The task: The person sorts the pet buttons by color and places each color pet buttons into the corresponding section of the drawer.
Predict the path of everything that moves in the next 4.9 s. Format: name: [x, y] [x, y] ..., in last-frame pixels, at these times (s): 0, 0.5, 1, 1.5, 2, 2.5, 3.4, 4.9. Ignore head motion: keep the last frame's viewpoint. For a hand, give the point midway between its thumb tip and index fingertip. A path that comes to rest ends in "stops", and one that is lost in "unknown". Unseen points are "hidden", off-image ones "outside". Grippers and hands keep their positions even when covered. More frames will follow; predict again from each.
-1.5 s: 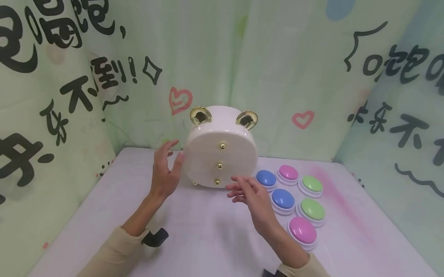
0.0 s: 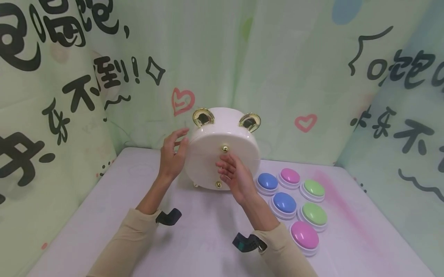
cream top drawer with gold knob: [224, 146] [224, 146] [225, 146] [224, 148] [224, 153] [224, 156] [223, 163] [223, 162]
right hand: [231, 154] [229, 150] [228, 149] [229, 152] [229, 160] [230, 168] [228, 180] [280, 179]

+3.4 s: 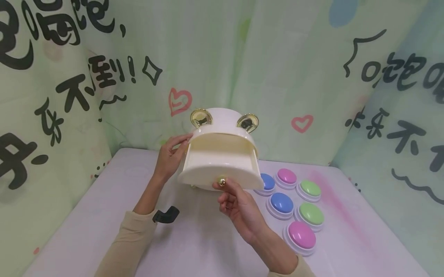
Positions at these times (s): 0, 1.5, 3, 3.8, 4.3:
right hand: [227, 181] [279, 180] [297, 188] [310, 197] [316, 201]

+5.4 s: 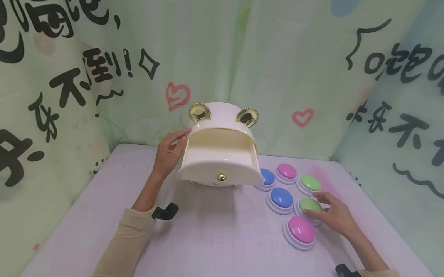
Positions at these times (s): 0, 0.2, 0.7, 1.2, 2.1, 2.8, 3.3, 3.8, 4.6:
green pet button with white base: [309, 209] [309, 208] [310, 208] [312, 207] [310, 192] [303, 185] [295, 177] [291, 169] [286, 158]
right hand: [312, 201] [311, 202] [310, 203] [313, 201] [316, 186] [313, 177] [305, 169] [301, 163] [297, 153]

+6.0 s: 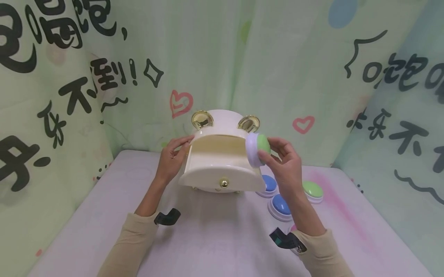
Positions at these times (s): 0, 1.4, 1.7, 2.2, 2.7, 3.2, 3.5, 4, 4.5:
green pet button with white base: [257, 150] [239, 165] stops
right hand: [269, 146] [266, 153] [273, 155] [278, 162] [280, 168] [296, 176] [302, 182] [302, 186] [307, 189]

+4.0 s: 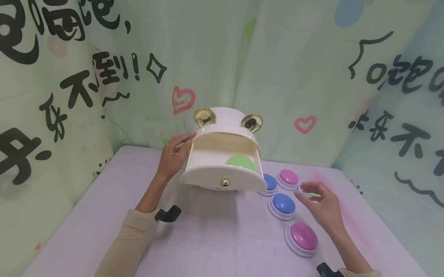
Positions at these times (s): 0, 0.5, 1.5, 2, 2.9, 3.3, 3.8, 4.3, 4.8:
right hand: [303, 186] [308, 189] [316, 192] [317, 191] [316, 188] [316, 188] [315, 189] [316, 189] [319, 187]

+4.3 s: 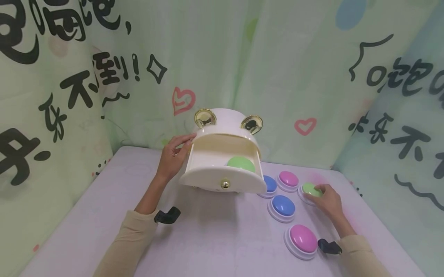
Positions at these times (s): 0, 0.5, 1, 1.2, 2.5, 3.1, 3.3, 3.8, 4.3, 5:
green pet button with white base: [311, 192] [313, 192] [315, 189] [313, 188] [295, 180] [286, 172] [282, 170] [272, 163] [263, 158] [251, 154]
right hand: [316, 191] [319, 189] [323, 187] [321, 187] [304, 179] [295, 172] [292, 170] [282, 165] [273, 160] [262, 158]

